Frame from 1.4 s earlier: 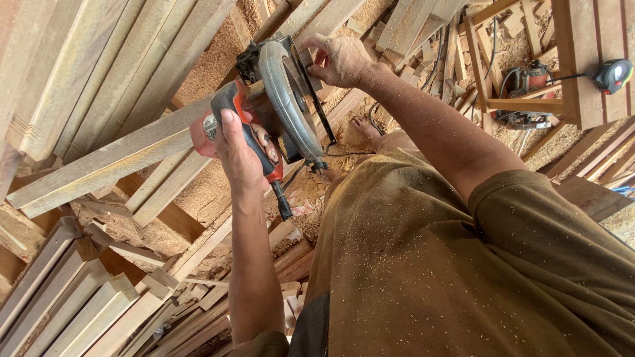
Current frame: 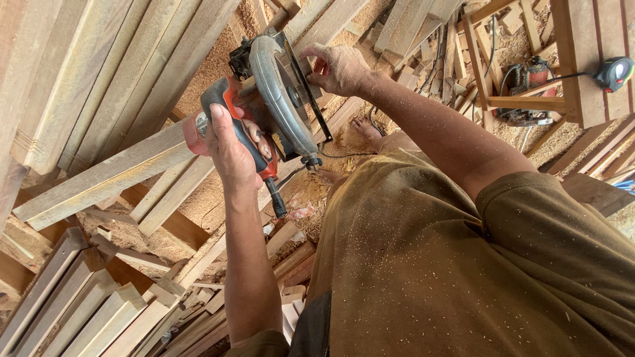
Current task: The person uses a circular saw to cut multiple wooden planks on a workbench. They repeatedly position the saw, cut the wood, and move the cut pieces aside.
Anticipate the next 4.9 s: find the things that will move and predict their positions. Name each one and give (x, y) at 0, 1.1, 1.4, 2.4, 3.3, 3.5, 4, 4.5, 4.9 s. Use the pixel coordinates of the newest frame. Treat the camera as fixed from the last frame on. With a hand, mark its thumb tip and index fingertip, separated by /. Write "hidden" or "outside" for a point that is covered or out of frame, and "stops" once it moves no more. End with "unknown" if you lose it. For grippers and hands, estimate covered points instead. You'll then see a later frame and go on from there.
red and grey circular saw: (261, 109) (246, 79) (253, 93) (246, 89) (212, 211) (202, 249) (193, 285) (171, 281) (165, 248)
pale wooden plank with kerf cuts: (171, 147) (168, 149) (165, 150) (163, 149) (158, 133) (157, 129) (167, 120) (160, 118) (156, 119)
left hand: (214, 109)/(240, 114) (184, 59)/(216, 72) (193, 81)/(223, 90) (189, 74)/(220, 87) (172, 231)/(193, 208) (164, 268)/(185, 247) (164, 313)/(170, 290) (146, 307)/(158, 287) (131, 272)/(151, 250)
right hand: (310, 79)/(303, 54) (312, 80)/(304, 54) (312, 76)/(302, 54) (308, 78)/(306, 55) (305, 50)/(303, 22) (286, 69)/(269, 26) (225, 161)/(182, 144) (200, 145)/(145, 120) (201, 137)/(155, 89)

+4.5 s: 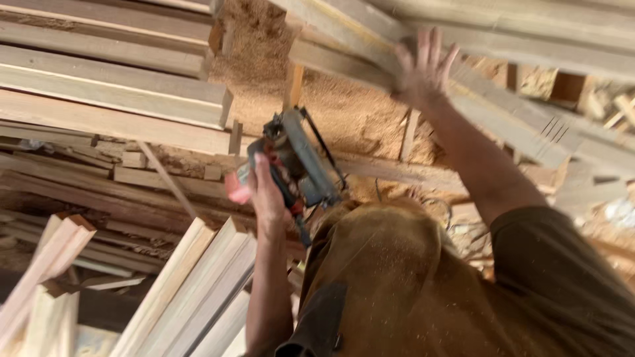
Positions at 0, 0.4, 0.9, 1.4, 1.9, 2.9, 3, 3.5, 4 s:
red and grey circular saw: (291, 164) (304, 133) (303, 126) (302, 127) (307, 120) (294, 136) (286, 145) (296, 141) (296, 120)
pale wooden plank with kerf cuts: (402, 56) (408, 54) (392, 46) (399, 47) (508, 2) (498, 1) (498, 1) (490, 7) outside
left hand: (254, 158)/(267, 152) (269, 117)/(281, 117) (280, 112)/(281, 114) (275, 108)/(277, 118) (273, 106)/(279, 111) (270, 140)/(271, 141) (259, 146)/(262, 148) (273, 145)/(275, 146) (289, 119)/(279, 116)
right hand: (387, 100)/(394, 43) (409, 102)/(443, 44) (422, 105)/(458, 51) (420, 97)/(431, 42) (551, 12)/outside (503, 48)/(526, 15) (505, 46)/(528, 12) (504, 49)/(532, 15) (511, 37)/(533, 4)

